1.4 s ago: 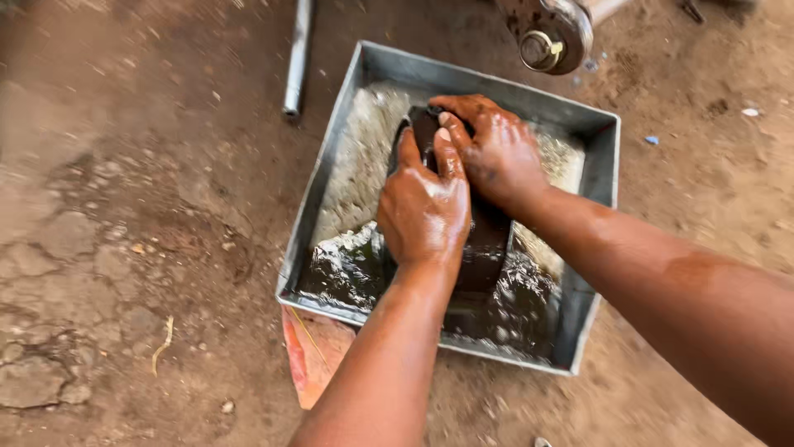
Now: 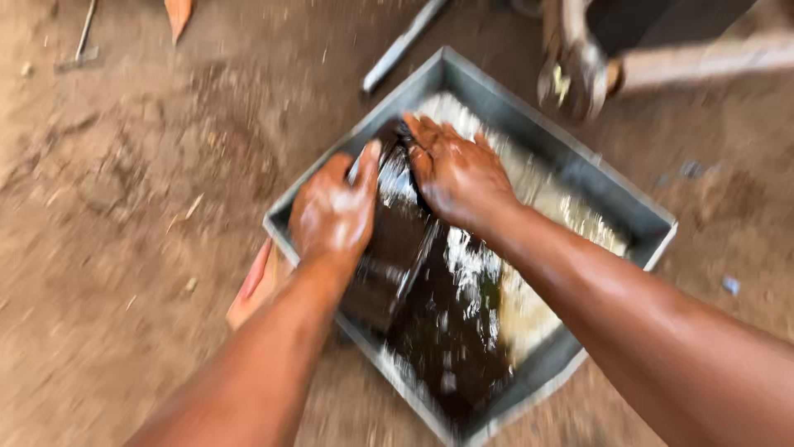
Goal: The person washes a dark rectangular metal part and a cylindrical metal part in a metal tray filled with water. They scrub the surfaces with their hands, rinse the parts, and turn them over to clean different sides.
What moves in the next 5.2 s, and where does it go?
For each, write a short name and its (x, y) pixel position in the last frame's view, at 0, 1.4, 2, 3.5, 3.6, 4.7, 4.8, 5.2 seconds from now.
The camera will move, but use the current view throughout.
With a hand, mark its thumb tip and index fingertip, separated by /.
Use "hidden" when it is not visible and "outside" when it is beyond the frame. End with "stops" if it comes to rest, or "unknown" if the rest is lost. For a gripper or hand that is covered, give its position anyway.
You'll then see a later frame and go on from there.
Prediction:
dark cylindrical metal drum: (390, 230) (398, 212) (406, 215) (406, 228) (405, 220) (406, 220) (417, 212) (393, 240)
small dark scrubbing rag: (403, 130) (444, 283) (461, 225) hidden hidden (382, 111) (409, 94) (372, 120)
left hand: (392, 135)/(362, 151) (384, 129)/(350, 149) (377, 126)/(362, 146) (373, 147)/(374, 169) (371, 144)/(371, 165) (366, 123)/(373, 140) (370, 132)/(380, 139) (363, 123)/(364, 133)
right hand: (427, 156)/(423, 129) (463, 310)/(440, 278) (456, 176)/(455, 193) (416, 162)/(429, 129) (410, 179)/(422, 135) (403, 114)/(392, 89) (404, 90)/(397, 78) (387, 119)/(385, 88)

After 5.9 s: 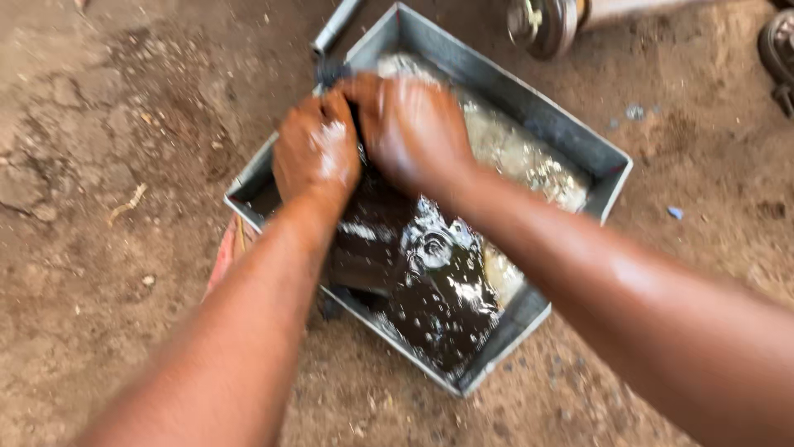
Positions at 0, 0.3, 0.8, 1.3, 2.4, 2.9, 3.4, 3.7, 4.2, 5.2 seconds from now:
dark cylindrical metal drum: (370, 211) (382, 181) (374, 189) (376, 181) (369, 187) (374, 186) stops
small dark scrubbing rag: (334, 76) (360, 60) (357, 73) (403, 87) hidden hidden hidden hidden hidden (434, 282)
left hand: (333, 87)/(331, 112) (327, 86)/(329, 114) (334, 94)/(332, 82) (361, 99)/(320, 117) (357, 95)/(317, 121) (357, 101)/(319, 126) (360, 98)/(322, 122) (359, 98)/(320, 123) (356, 91)/(320, 117) (342, 84)/(324, 112)
right hand: (374, 102)/(351, 85) (380, 49)/(359, 53) (369, 68)/(356, 60) (409, 85)/(409, 83) (405, 214)/(394, 217) (405, 216)/(392, 217) (405, 206)/(396, 214) (405, 204)/(398, 212) (411, 264)/(417, 247) (413, 297)/(412, 290)

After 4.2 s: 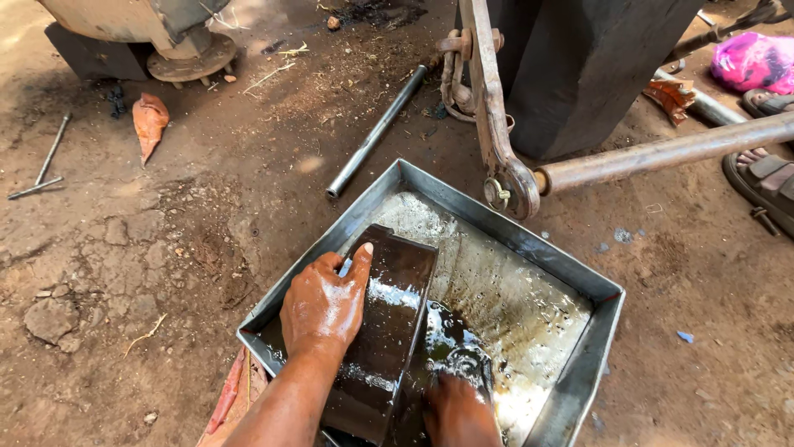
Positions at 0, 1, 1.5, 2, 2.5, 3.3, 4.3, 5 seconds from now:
dark cylindrical metal drum: (382, 330) (387, 328) (390, 321) (385, 325) (389, 321) (393, 324) (400, 319) (400, 302)
small dark scrubbing rag: hidden (452, 412) (456, 388) (422, 290) (403, 246) hidden (379, 228) hidden
left hand: (368, 249)/(338, 264) (357, 243)/(341, 261) (357, 243)/(344, 261) (354, 248)/(352, 270) (348, 254)/(353, 275) (351, 238)/(353, 257) (373, 240)/(344, 272) (400, 266)/(383, 287)
right hand: (426, 394)/(432, 373) (430, 430)/(429, 421) (463, 394)/(459, 387) (430, 276)/(422, 256) (413, 258)/(409, 238) (389, 236)/(398, 215) (383, 227)/(385, 224) (409, 229)/(414, 217)

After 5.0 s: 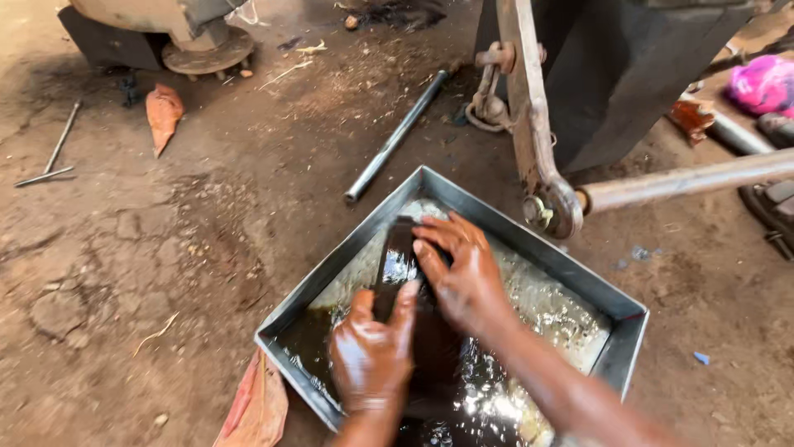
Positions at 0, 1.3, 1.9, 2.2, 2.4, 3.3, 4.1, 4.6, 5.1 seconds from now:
dark cylindrical metal drum: (419, 320) (403, 348) (413, 335) (412, 332) (419, 340) (406, 342) (410, 341) (416, 331) (418, 333)
small dark scrubbing rag: hidden hidden (401, 262) (401, 251) (401, 244) (401, 270) (432, 245) (441, 248) (441, 246)
left hand: (423, 284)/(403, 304) (400, 258)/(389, 278) (356, 279)/(368, 306) (330, 268)/(354, 297) (334, 269)/(357, 310) (334, 267)/(345, 291) (413, 250)/(376, 256) (428, 250)/(396, 260) (421, 247)/(394, 254)
right hand: (431, 246)/(434, 234) (428, 301)/(444, 260) (386, 241)/(390, 239) (376, 278)/(378, 253) (390, 234)/(391, 244) (396, 244)/(421, 224) (448, 246)/(446, 247) (449, 241)/(459, 234) (453, 245)/(453, 242)

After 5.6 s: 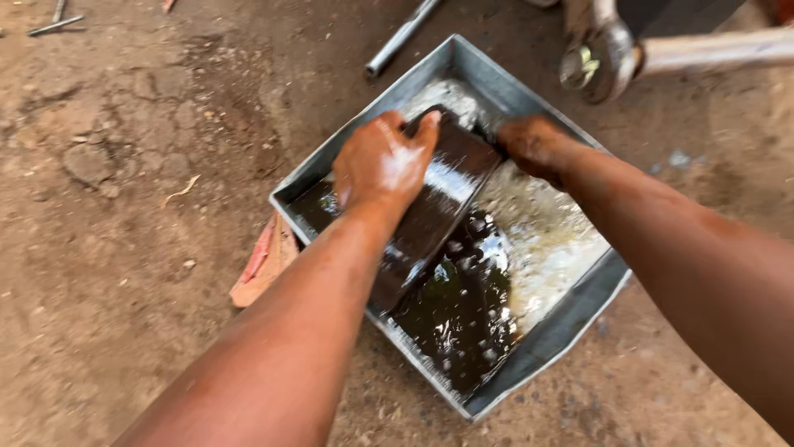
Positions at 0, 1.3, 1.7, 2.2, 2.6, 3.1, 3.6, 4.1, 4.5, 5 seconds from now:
small dark scrubbing rag: (489, 132) (439, 323) (444, 322) (495, 190) (467, 119) (458, 113) (472, 108) (469, 117) (467, 125) (467, 146)
left hand: (437, 118)/(399, 121) (425, 107)/(391, 129) (420, 107)/(392, 127) (409, 115)/(401, 138) (409, 114)/(397, 137) (405, 106)/(392, 134) (413, 99)/(398, 125) (421, 93)/(400, 118) (421, 101)/(401, 123) (419, 106)/(395, 130)
right hand: (505, 146)/(502, 157) (447, 317)/(448, 300) (454, 322)/(445, 306) (479, 176)/(472, 161) (463, 124)/(460, 120) (458, 104)/(450, 105) (464, 142)/(457, 127) (462, 118)/(466, 106) (475, 111)/(463, 130) (475, 122)/(468, 142)

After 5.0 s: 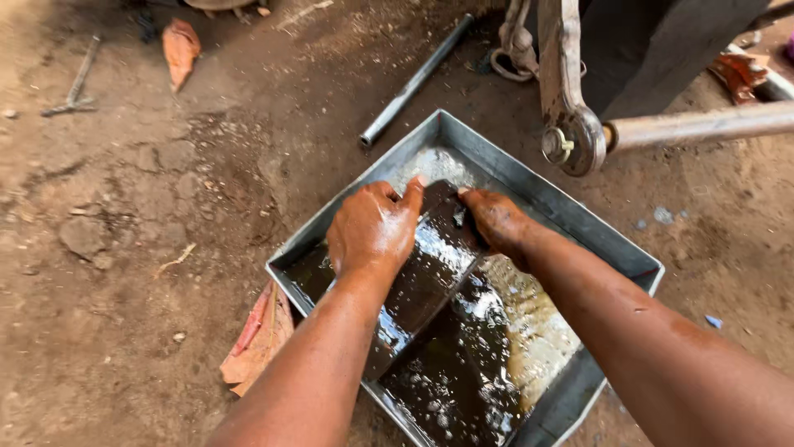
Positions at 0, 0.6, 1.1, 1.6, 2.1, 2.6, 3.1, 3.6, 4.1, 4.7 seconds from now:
dark cylindrical metal drum: (424, 276) (427, 293) (418, 282) (411, 283) (429, 270) (432, 261) (432, 248) (421, 271) (416, 282) (421, 290)
small dark scrubbing rag: (462, 216) (429, 205) hidden hidden hidden hidden hidden (448, 180) (436, 183) (419, 187)
left hand: (418, 188)/(396, 207) (413, 207)/(369, 227) (393, 208)/(373, 245) (392, 240)/(362, 253) (424, 278)/(405, 289) (421, 188)/(402, 214) (414, 180)/(403, 205) (401, 234)/(392, 241) (362, 267)/(377, 300) (353, 280)/(367, 303)
right hand: (469, 196)/(463, 212) (420, 182)/(416, 189) (376, 179)/(373, 185) (445, 197)/(446, 194) (412, 187)/(410, 174) (420, 275)/(425, 225) (421, 307)/(415, 269) (451, 203)/(450, 186) (456, 252)/(435, 213) (420, 224)/(414, 190)

